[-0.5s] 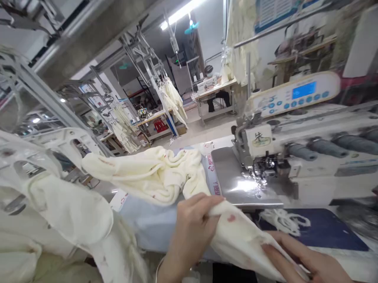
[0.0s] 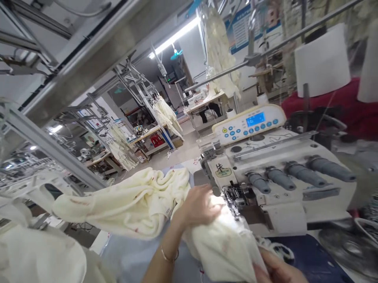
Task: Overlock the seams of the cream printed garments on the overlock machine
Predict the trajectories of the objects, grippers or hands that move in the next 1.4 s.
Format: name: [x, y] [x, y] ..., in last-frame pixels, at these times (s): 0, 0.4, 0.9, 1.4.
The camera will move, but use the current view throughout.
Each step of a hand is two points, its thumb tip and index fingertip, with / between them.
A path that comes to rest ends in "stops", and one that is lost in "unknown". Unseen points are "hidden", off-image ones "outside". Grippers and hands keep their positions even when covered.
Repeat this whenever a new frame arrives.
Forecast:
cream printed garment: [174, 197] [171, 205] [151, 210] [151, 210]
white fabric cuff band: hidden hidden [308, 273] [241, 279]
left hand: [220, 208]/[218, 196] [210, 227]/[226, 219] outside/[290, 235] [245, 271]/[255, 278]

